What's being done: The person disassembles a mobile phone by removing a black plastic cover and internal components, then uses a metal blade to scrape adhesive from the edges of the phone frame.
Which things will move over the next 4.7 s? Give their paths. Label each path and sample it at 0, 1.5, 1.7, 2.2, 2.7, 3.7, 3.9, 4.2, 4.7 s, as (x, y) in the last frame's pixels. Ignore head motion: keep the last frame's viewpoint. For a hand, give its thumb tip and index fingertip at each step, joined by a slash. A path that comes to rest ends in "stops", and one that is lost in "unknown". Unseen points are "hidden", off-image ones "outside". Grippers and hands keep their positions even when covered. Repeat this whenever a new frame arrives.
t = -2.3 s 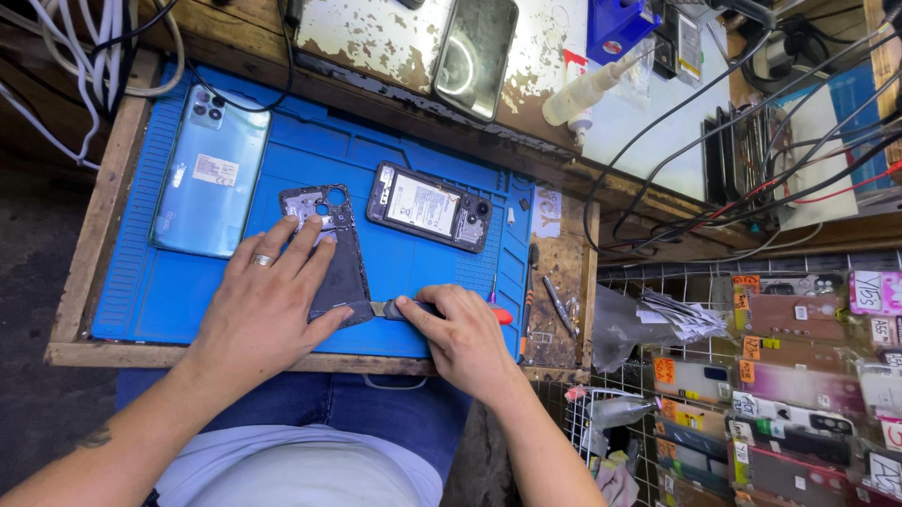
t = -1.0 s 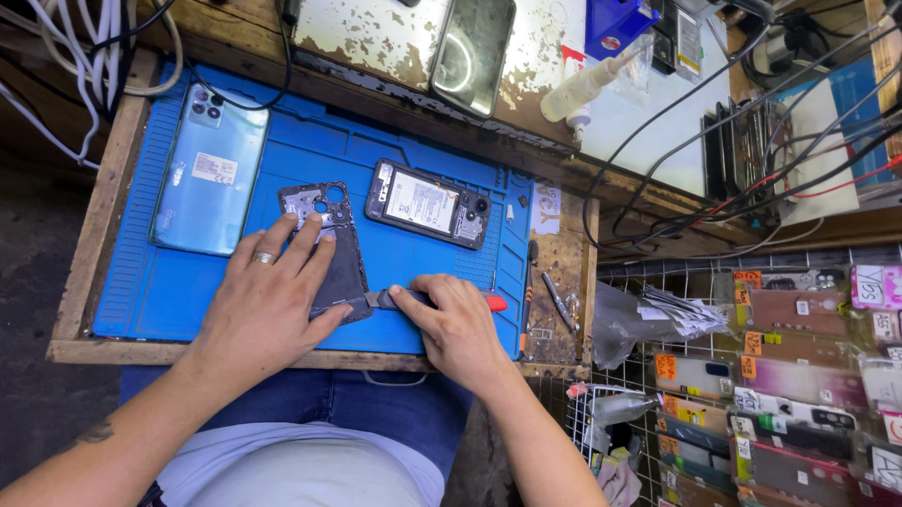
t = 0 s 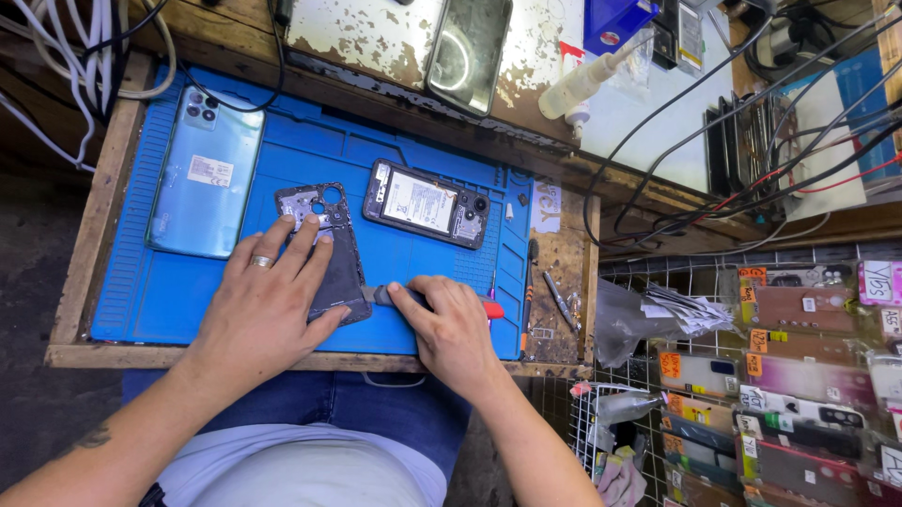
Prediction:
gray utility knife with red end: (431, 301) (432, 302) (430, 300) (433, 308) (431, 302) (463, 297) (482, 298) (478, 295) (471, 293)
left hand: (344, 313)/(321, 240) (354, 309)/(346, 256) (354, 307)/(345, 255) (355, 307)/(346, 255) (356, 305)/(347, 254) (362, 297)/(358, 291) (363, 293)/(361, 286) (358, 285)/(353, 276) (365, 274)/(361, 267)
right hand: (421, 319)/(391, 285) (420, 321)/(390, 287) (416, 317)/(388, 284) (419, 326)/(393, 293) (418, 317)/(393, 282) (451, 308)/(441, 266) (467, 307)/(455, 266) (448, 301)/(448, 264) (755, 304)/(774, 281)

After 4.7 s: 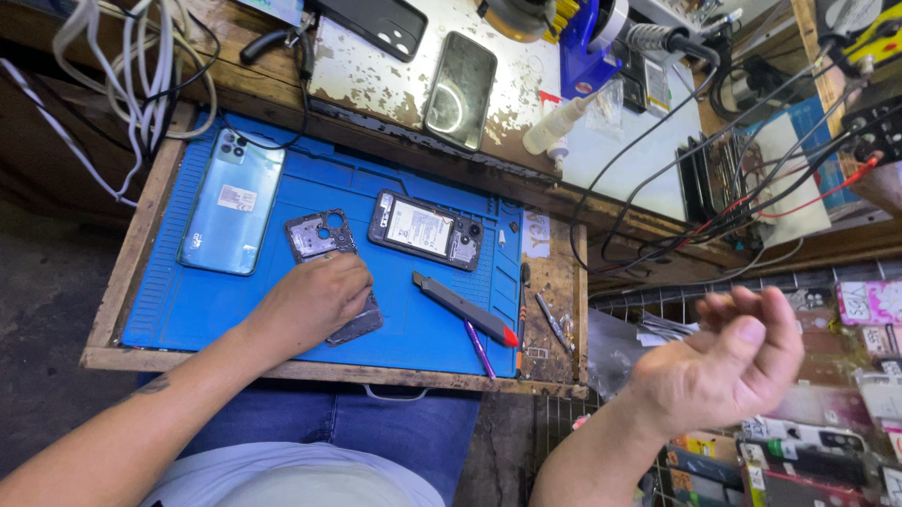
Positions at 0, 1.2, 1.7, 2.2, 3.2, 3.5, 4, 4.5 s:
light blue banknote: (278, 8) (278, 8) (278, 8) outside (268, 58) (368, 208) (424, 312) (349, 331)
left hand: (369, 296)/(365, 289) (351, 317)/(353, 320) (301, 153)/(305, 135) outside (296, 121)/(258, 60) (383, 248)/(388, 221) (410, 326)/(419, 300) (300, 323)/(320, 319)
right hand: (722, 306)/(738, 285) (366, 326)/(364, 314) (410, 319)/(409, 328) (382, 322)/(389, 327) (408, 313)/(398, 307) (419, 305)/(423, 280) (426, 314)/(423, 296) (414, 317)/(408, 297)

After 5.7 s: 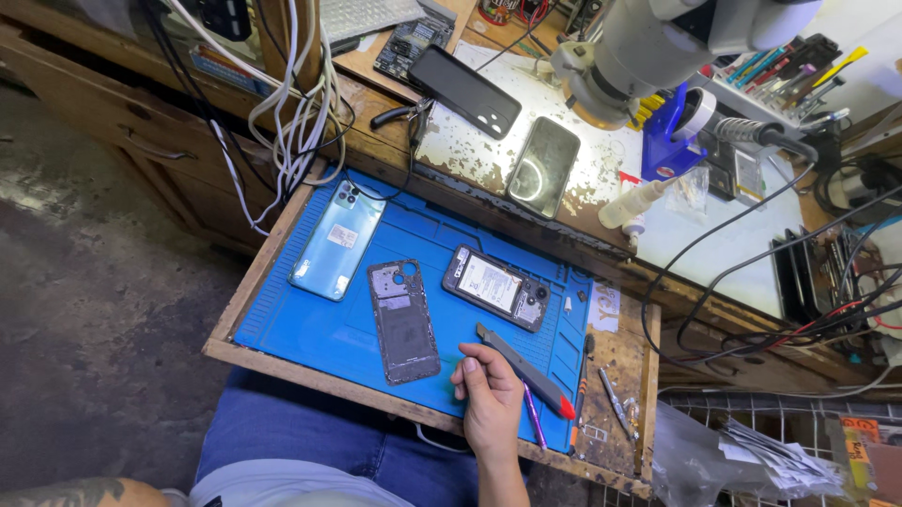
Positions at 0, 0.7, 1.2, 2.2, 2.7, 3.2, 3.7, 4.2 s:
gray utility knife with red end: (526, 372) (526, 372) (526, 372) (526, 372) (526, 372) (518, 367) (500, 354) (483, 388)
left hand: outside/(10, 429) (137, 410)/(212, 352) (362, 355)/(362, 319) (342, 345)/(343, 313) (348, 354)/(347, 322) (403, 365)/(403, 288) (414, 356)/(402, 290) (405, 356)/(417, 281)
right hand: (470, 361)/(462, 347) outside (707, 336)/(712, 321) outside/(901, 496) unknown

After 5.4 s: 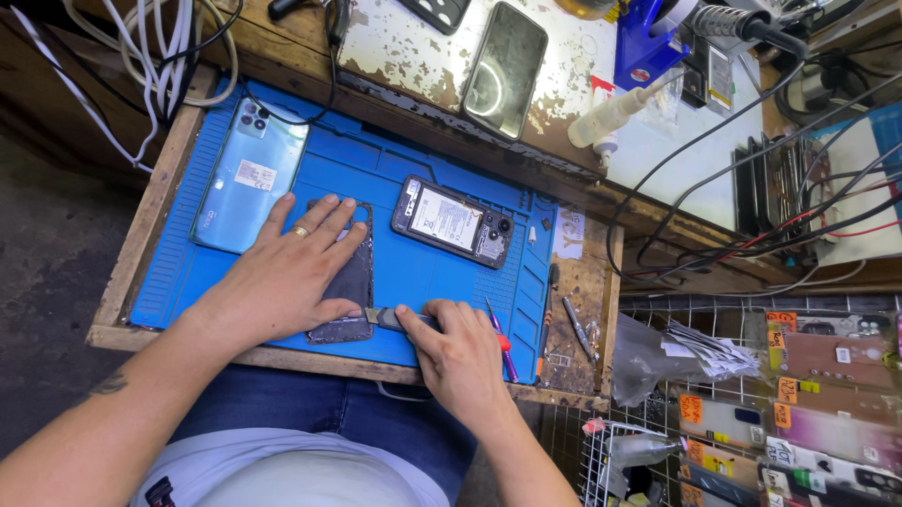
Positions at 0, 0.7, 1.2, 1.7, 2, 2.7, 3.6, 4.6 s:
gray utility knife with red end: (437, 330) (438, 335) (704, 333) (492, 313) (476, 319) (477, 329) stops
left hand: (353, 313)/(361, 221) (347, 313)/(355, 225) (327, 302)/(328, 220) (348, 310)/(360, 221) (354, 308)/(371, 221) (354, 310)/(374, 225) (357, 309)/(376, 221) (362, 302)/(377, 214)
right hand: (418, 340)/(398, 310) (418, 350)/(398, 317) (683, 335)/(705, 321) (487, 320)/(490, 288) (448, 322)/(455, 287) (375, 310)/(384, 311) (381, 304)/(391, 301) (385, 302)/(399, 297)

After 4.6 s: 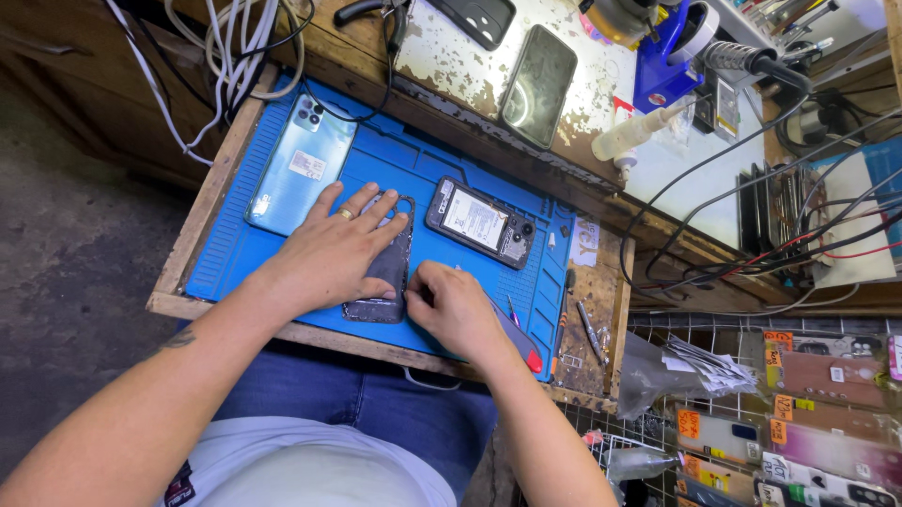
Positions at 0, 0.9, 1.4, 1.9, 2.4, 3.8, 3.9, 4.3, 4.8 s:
right hand: (408, 297)/(421, 293) (406, 300)/(412, 297) (407, 298)/(415, 293) (411, 294)/(421, 290) (424, 287)/(428, 283) (408, 300)/(413, 299) (407, 298)/(414, 301) (411, 292)/(420, 287) (443, 270)/(451, 267)

